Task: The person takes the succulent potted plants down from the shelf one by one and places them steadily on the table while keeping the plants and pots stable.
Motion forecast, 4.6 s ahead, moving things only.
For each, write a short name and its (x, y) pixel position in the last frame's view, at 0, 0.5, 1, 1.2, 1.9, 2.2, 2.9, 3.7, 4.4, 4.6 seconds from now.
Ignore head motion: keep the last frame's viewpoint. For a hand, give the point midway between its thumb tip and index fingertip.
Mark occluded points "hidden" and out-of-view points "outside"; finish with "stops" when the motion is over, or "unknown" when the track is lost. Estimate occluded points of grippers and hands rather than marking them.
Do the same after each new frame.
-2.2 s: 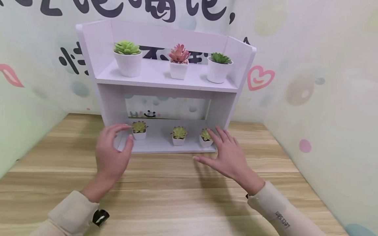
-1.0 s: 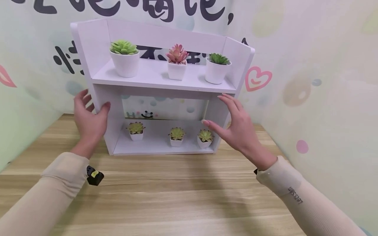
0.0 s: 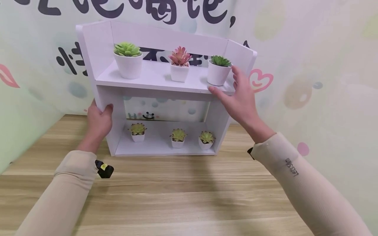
dark green succulent in round white pot: (219, 70) (219, 69) (217, 69) (217, 70) (217, 70) (217, 71) (217, 70) (221, 73) (215, 93) (213, 100)
right hand: (220, 77) (219, 64) (216, 62) (215, 65) (214, 67) (213, 67) (213, 67) (218, 69) (210, 89) (208, 96)

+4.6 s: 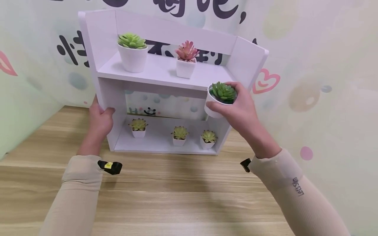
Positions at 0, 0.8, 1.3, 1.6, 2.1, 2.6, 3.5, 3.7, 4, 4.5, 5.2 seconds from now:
dark green succulent in round white pot: (220, 99) (211, 124) (205, 135) (203, 139) (199, 144) (198, 148) (197, 151) (197, 152) (197, 153) stops
right hand: (215, 94) (207, 121) (199, 133) (198, 138) (196, 142) (194, 146) (195, 150) stops

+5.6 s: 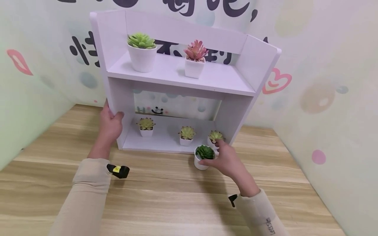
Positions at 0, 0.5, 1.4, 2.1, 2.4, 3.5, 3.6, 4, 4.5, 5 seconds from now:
pink succulent in square white pot: (195, 60) (195, 60) (195, 60) (195, 60) (195, 60) (195, 60) (195, 60) (196, 63) (201, 68) (195, 84)
right hand: (206, 151) (207, 143) (211, 97) (203, 67) (199, 64) (188, 64) (189, 65) (192, 69) (194, 75) (186, 90)

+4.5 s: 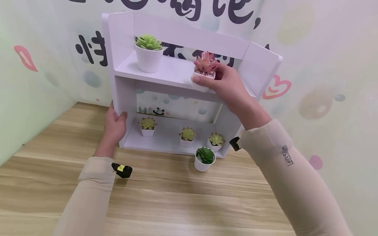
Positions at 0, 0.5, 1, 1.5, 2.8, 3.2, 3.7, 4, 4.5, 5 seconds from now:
pink succulent in square white pot: (205, 71) (199, 86) (194, 109) (187, 127) (181, 146) (178, 151) (177, 155) stops
right hand: (199, 77) (191, 91) (186, 112) (182, 128) (176, 147) (174, 151) (174, 156) stops

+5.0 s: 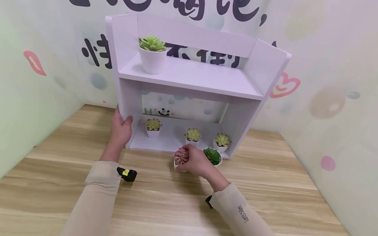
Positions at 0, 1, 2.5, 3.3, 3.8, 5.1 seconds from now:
pink succulent in square white pot: (181, 158) (171, 163) stops
light green succulent in round white pot: (153, 55) (153, 55) (153, 55) (153, 56) (154, 57) (152, 98)
right hand: (178, 158) (175, 131) (163, 61) (151, 58) (150, 59) (147, 99)

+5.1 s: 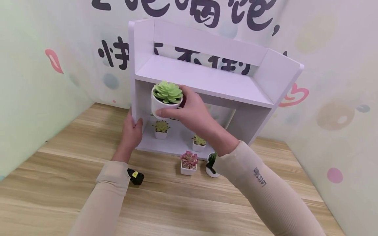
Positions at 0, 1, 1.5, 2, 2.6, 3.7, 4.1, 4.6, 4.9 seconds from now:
light green succulent in round white pot: (167, 100) (166, 133) (164, 144) (163, 151) (164, 155) (164, 158) stops
right hand: (163, 101) (164, 133) (162, 144) (162, 152) (164, 155) (163, 155) (165, 154) (182, 149) (197, 147)

